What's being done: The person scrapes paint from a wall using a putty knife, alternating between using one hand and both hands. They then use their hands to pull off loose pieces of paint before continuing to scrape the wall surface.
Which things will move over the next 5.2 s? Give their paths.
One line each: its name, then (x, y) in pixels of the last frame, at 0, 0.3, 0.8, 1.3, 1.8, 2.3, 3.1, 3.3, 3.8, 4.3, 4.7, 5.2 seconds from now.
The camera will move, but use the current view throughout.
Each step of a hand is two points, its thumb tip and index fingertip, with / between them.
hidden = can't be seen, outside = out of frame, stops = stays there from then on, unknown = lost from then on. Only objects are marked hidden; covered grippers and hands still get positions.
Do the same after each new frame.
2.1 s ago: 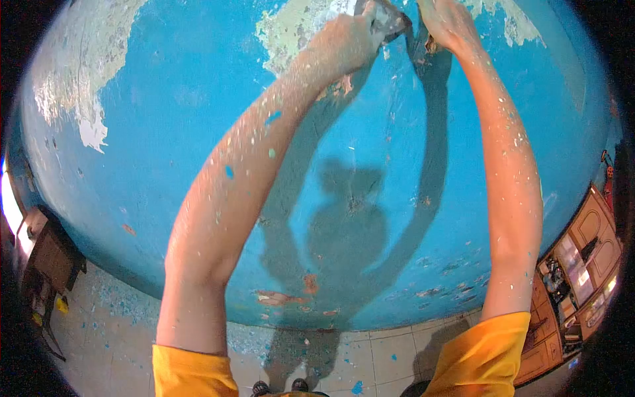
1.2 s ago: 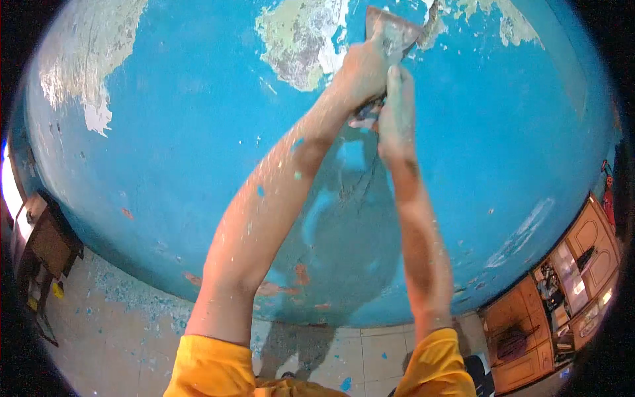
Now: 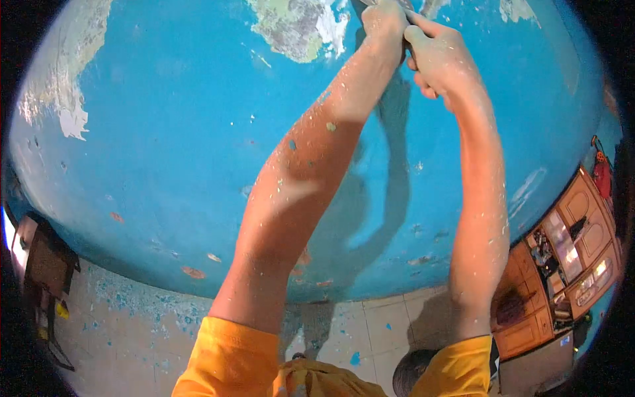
metal putty knife: (395, 6) (382, 18) outside outside outside outside outside outside outside outside outside outside
left hand: (399, 2)/(399, 13) (382, 10)/(401, 28) outside/(378, 2) (361, 11)/(340, 17) (347, 26)/(338, 25) (333, 38)/(328, 24) (224, 63)/(230, 45) (222, 66)/(229, 45) (221, 70)/(230, 48) (223, 69)/(230, 47) (223, 71)/(232, 45) (194, 74)/(198, 54)
right hand: (406, 26)/(397, 14) (394, 52)/(395, 30) (383, 14)/(383, 2) (427, 26)/(423, 6) outside outside outside outside outside outside outside outside

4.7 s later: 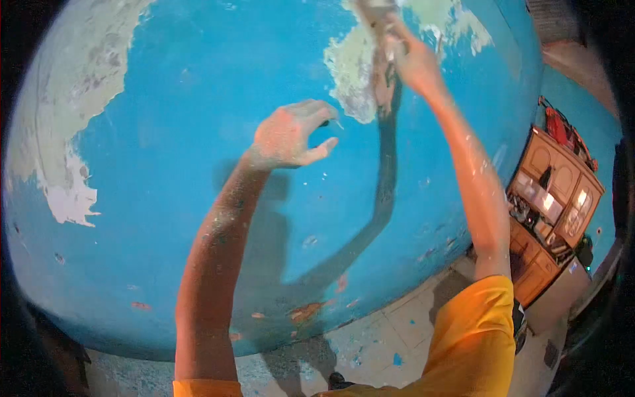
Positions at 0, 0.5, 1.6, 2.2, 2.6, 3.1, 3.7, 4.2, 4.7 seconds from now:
metal putty knife: (381, 16) (347, 34) hidden hidden hidden hidden hidden hidden hidden
left hand: (330, 138)/(335, 113) (314, 143)/(312, 122) (235, 173)/(241, 132) (48, 160)/(43, 146) unknown
right hand: (395, 41)/(397, 17) (364, 55)/(351, 28) (65, 67)/(59, 49) unknown

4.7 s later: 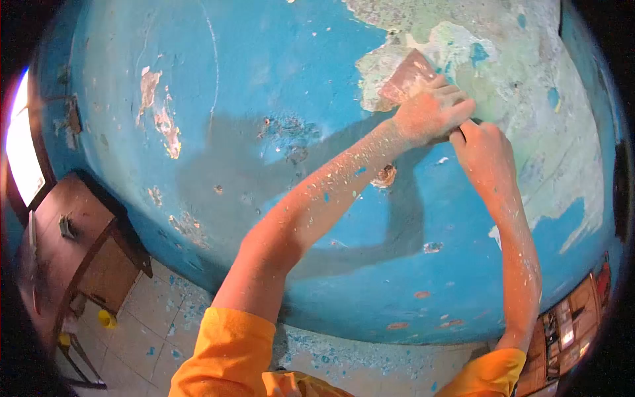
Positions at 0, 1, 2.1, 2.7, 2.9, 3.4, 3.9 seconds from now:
metal putty knife: (417, 83) (383, 79) (380, 84) (370, 82) (375, 84) (333, 46) (291, 39)
left hand: (453, 110)/(458, 98) (430, 116)/(427, 101) (437, 119)/(433, 101) (429, 122)/(422, 98) (427, 117)/(424, 96) (392, 82)/(390, 57) (343, 52)/(339, 38)
right hand: (453, 122)/(461, 125) (420, 115)/(434, 123) (424, 119)/(438, 123) (413, 114)/(427, 121) (414, 117)/(429, 122) (378, 73)/(392, 79) (322, 52)/(331, 51)

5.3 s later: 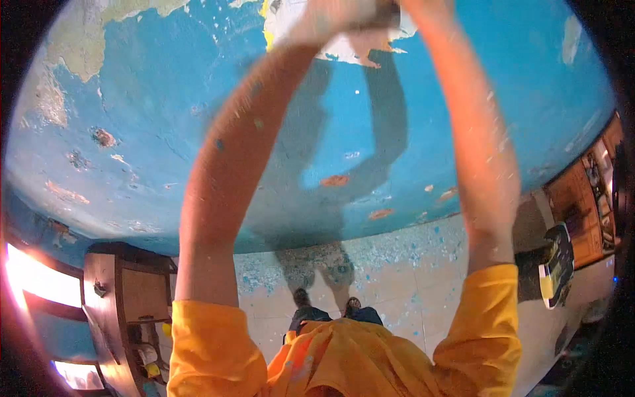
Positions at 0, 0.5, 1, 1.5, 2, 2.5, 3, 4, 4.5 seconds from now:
metal putty knife: hidden (390, 5) (395, 22) (381, 76) (373, 105) (367, 132) (367, 125) (383, 48) (400, 24)

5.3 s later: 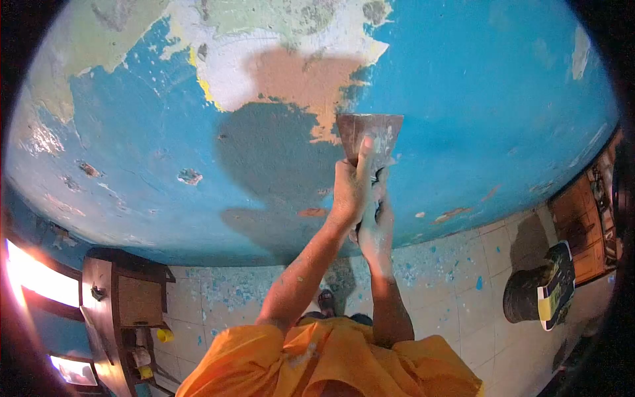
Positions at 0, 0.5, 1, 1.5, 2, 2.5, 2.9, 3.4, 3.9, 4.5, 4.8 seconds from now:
metal putty knife: (371, 143) (385, 64) (367, 160) (364, 130) (356, 182) (353, 136) (354, 169) (375, 157) (373, 155) (371, 137) (367, 165)
left hand: (371, 126)/(379, 134) (378, 75)/(389, 98) (366, 140)/(373, 159) (358, 133)/(376, 159) (352, 176)/(365, 193) (349, 134)/(362, 160) (354, 158)/(367, 172) (374, 178)/(373, 176) (369, 163)/(371, 177) (363, 164)/(367, 164) (363, 161)/(372, 192)
right hand: (377, 177)/(374, 179) (384, 151)/(380, 138) (365, 190)/(366, 180) (359, 194)/(360, 186) (356, 220)/(360, 206) (344, 185)/(352, 177) (353, 201)/(365, 186) (364, 208)/(367, 202) (360, 200)/(363, 197) (357, 198)/(361, 188) (358, 208)/(362, 202)

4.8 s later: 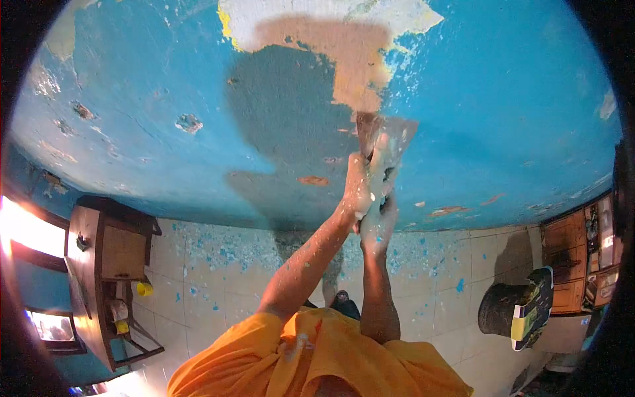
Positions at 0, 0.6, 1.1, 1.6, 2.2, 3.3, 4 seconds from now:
metal putty knife: (385, 141) (410, 129) (409, 140) (392, 150) (360, 103) (294, 120) (302, 145)
left hand: (383, 136)/(387, 171) (414, 135)/(407, 140) (416, 121)/(416, 144) (391, 142)/(400, 173) (345, 108)/(358, 142) (289, 129)/(304, 147) (295, 154)/(313, 181)
right hand: (366, 184)/(370, 180) (390, 179)/(393, 169) (405, 156)/(401, 149) (384, 192)/(375, 192) (352, 161)/(344, 169) (281, 162)/(293, 159) unknown

